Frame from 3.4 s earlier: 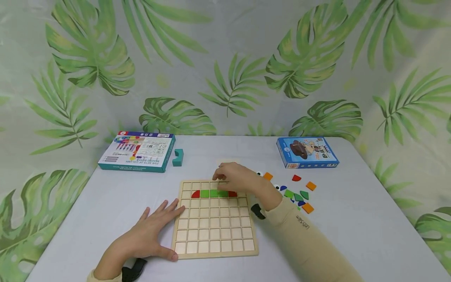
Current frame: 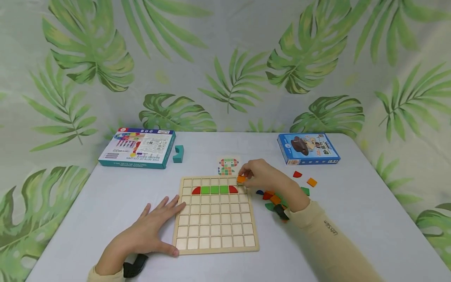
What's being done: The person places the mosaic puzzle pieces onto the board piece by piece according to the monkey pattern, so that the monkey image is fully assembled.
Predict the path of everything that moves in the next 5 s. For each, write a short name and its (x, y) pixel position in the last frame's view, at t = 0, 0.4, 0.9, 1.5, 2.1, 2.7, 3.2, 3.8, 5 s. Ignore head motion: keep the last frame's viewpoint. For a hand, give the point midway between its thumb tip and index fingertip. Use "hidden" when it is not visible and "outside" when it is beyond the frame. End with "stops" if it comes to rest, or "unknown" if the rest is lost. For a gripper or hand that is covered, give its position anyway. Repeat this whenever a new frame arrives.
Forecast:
orange square tile: (241, 179) (211, 188) (198, 198) stops
red quarter-circle tile: (267, 196) (267, 196) (267, 196) (267, 196) (267, 196) (267, 196) (267, 196) (266, 195) (250, 195)
right hand: (244, 180) (216, 189) (202, 197) (199, 199) (197, 193) (210, 189) (259, 190) (267, 197) (253, 197)

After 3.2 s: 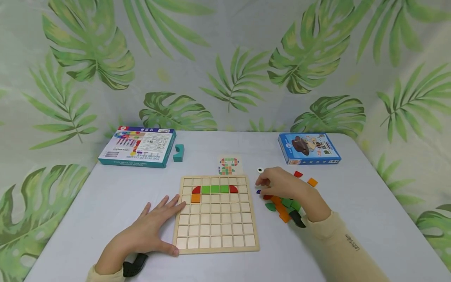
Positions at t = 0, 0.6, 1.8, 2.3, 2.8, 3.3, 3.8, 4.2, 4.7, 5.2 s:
red quarter-circle tile: (267, 197) (267, 195) (250, 195) (212, 203) (198, 206) stops
right hand: (260, 190) (267, 197) (254, 197) (217, 204) (203, 209) (203, 211) (202, 209) (202, 210) (201, 208) (204, 204)

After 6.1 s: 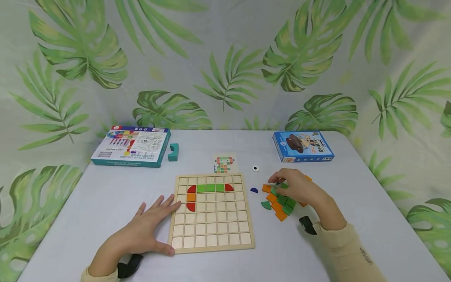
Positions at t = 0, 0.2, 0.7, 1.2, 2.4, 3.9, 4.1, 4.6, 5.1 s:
lime green square tile: (284, 186) (284, 186) (284, 186) (285, 187) (260, 186) (201, 206) stops
right hand: (273, 187) (276, 190) (276, 191) (284, 186) (262, 186) (205, 206) (204, 207) (204, 207) (236, 193)

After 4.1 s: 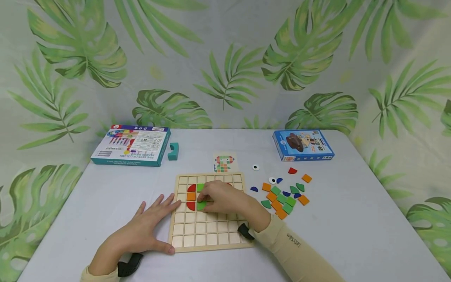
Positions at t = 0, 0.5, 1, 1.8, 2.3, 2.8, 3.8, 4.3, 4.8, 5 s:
mint green square tile: (276, 190) (276, 190) (276, 190) (276, 191) (274, 189) (274, 187) (231, 201) (220, 204) stops
right hand: (204, 206) (204, 206) (236, 192) (278, 190) (275, 189) (276, 188) (235, 202) (223, 205) stops

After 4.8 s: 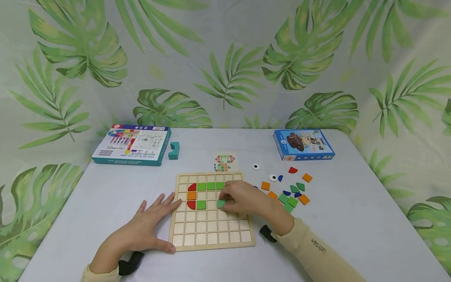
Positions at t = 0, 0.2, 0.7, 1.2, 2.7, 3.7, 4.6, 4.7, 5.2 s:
red quarter-circle tile: (292, 170) (292, 170) (292, 170) (293, 168) (289, 169) (248, 185) (231, 201) stops
right hand: (224, 204) (223, 205) (239, 189) (287, 170) (287, 172) (249, 187) (231, 203) stops

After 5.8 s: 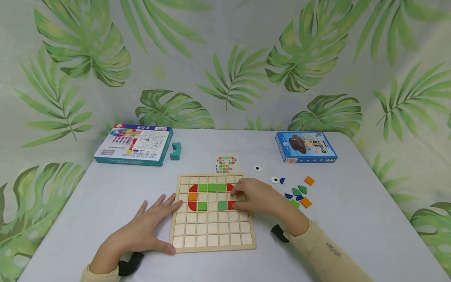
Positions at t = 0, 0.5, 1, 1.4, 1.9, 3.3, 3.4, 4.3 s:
orange square tile: (269, 186) (269, 186) (267, 188) (267, 186) (256, 185) (232, 196) stops
right hand: (236, 201) (264, 184) (268, 188) (268, 188) (259, 185) (234, 196) (234, 196) (237, 192)

